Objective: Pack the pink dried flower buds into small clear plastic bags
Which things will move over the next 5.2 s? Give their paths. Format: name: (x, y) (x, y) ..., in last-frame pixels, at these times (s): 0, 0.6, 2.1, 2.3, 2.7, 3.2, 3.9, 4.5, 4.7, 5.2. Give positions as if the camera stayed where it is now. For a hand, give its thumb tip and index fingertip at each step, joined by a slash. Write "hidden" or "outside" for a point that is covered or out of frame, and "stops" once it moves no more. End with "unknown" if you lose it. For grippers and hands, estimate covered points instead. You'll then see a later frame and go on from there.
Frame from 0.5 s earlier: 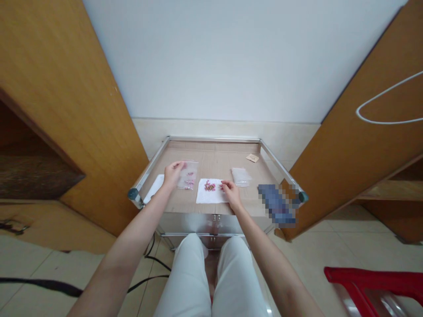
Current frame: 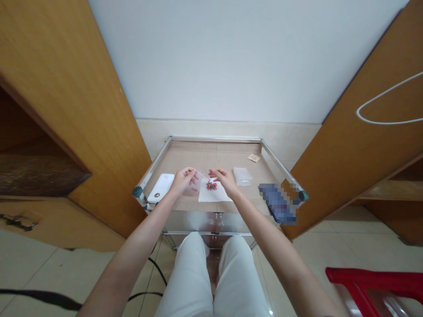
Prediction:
small clear plastic zip bag: (194, 180) (202, 182) (203, 181) (203, 181) (204, 182) (205, 185) (205, 179) (201, 181) (201, 181) (198, 179)
left hand: (197, 169)/(197, 174) (200, 180)/(202, 182) (199, 177)/(200, 182) (198, 177)/(199, 182) (201, 174)/(202, 180) (205, 175)/(206, 182) (209, 187)/(213, 180) (204, 184)/(204, 174) (203, 183)/(203, 174) (201, 181)/(200, 175)
right hand: (213, 171)/(210, 173) (204, 174)/(207, 180) (208, 173)/(207, 174) (211, 173)/(208, 174) (208, 176)/(202, 179) (212, 182)/(209, 187) (203, 176)/(207, 182) (205, 185)/(204, 186) (205, 183)/(202, 184) (223, 166)/(218, 169)

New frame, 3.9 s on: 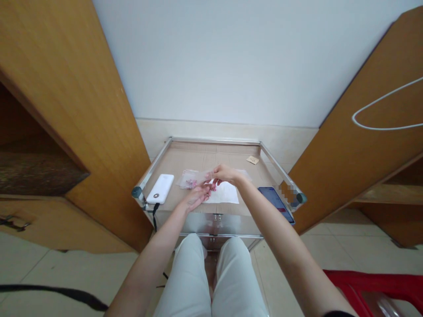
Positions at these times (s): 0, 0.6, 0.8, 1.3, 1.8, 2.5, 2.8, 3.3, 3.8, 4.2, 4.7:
left hand: (210, 188)/(213, 182) (204, 185)/(204, 175) (203, 184)/(203, 175) (201, 182)/(201, 176) (202, 183)/(201, 176) (212, 186)/(211, 179) (213, 185)/(212, 179) (213, 186)/(212, 178) (211, 186)/(210, 177) (209, 184)/(208, 176) (207, 184)/(206, 176)
right hand: (204, 177)/(208, 183) (206, 187)/(204, 187) (206, 184)/(203, 185) (223, 167)/(218, 170) (225, 174)/(219, 172) (222, 175)/(214, 174) (222, 175)/(213, 175) (222, 174)/(213, 175) (225, 175)/(216, 175) (224, 176)/(216, 175) (220, 174)/(219, 174)

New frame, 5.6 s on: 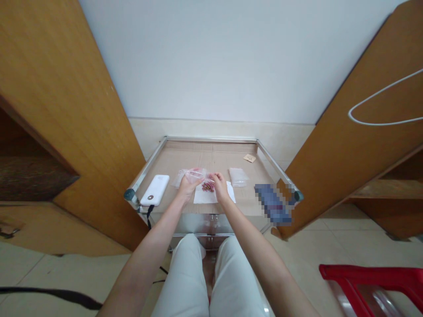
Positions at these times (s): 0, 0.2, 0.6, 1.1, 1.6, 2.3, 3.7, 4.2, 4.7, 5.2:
small clear plastic zip bag: (198, 176) (200, 176) (205, 175) (208, 177) (207, 185) (205, 184) (207, 193) (207, 193) (205, 187) (211, 181)
left hand: (204, 179)/(199, 170) (205, 180)/(198, 170) (202, 181)/(201, 179) (201, 183)/(201, 179) (205, 178)/(205, 179) (201, 177)/(201, 178) (210, 183)/(207, 185) (205, 183)/(206, 182) (201, 179)/(201, 180) (198, 177)/(199, 177)
right hand: (211, 174)/(212, 176) (209, 174)/(211, 177) (215, 172)/(217, 174) (217, 172)/(219, 174) (211, 178)/(211, 176) (212, 177)/(212, 181) (210, 183)/(211, 186) (211, 183)/(210, 187) (214, 183)/(211, 176) (219, 177)/(216, 175)

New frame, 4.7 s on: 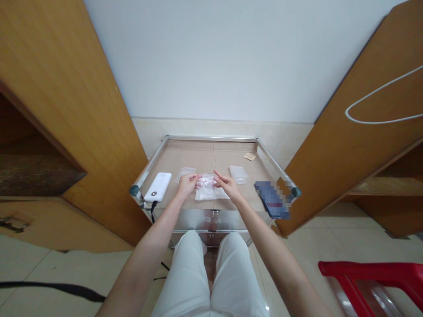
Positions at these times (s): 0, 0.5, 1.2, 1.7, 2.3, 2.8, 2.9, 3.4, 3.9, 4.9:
small clear plastic zip bag: (206, 184) (212, 178) (238, 171) stops
small clear plastic zip bag: (185, 174) (185, 174) (185, 174) (185, 174) (185, 174) (188, 175) (187, 174) (188, 172) (182, 162) (201, 183)
left hand: (203, 175)/(203, 177) (200, 173)/(201, 174) (194, 182)/(197, 184) (194, 182)/(197, 184) (194, 183)/(197, 185) (191, 180)/(191, 173) (193, 181)/(190, 173) (187, 173)/(187, 175) (173, 166)/(174, 166) (198, 183)/(199, 181)
right hand: (215, 179)/(212, 173) (219, 173)/(217, 172) (238, 166)/(241, 162) (239, 168)/(240, 164) (227, 171)/(225, 174) (222, 178)/(221, 181) (222, 178)/(221, 180) (222, 179)/(221, 181) (221, 179)/(220, 181) (203, 176)/(203, 178)

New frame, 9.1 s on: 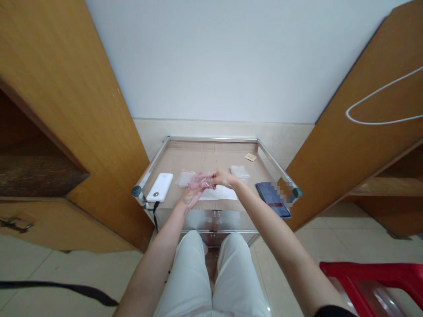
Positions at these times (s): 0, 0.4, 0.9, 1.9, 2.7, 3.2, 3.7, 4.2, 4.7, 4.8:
small clear plastic zip bag: (201, 181) (201, 181) (197, 179) (202, 179) (208, 179) (209, 179) (212, 176) (211, 175) (209, 174) (207, 173)
left hand: (203, 184)/(202, 173) (203, 186)/(200, 174) (199, 182)/(197, 175) (205, 182)/(204, 176) (214, 183)/(213, 177) (216, 185)/(214, 176) (216, 187)/(211, 170) (216, 179)/(211, 169) (213, 178)/(207, 168) (210, 176)/(204, 166)
right hand: (205, 185)/(200, 183) (204, 185)/(201, 186) (209, 174)/(209, 179) (225, 172)/(217, 170) stops

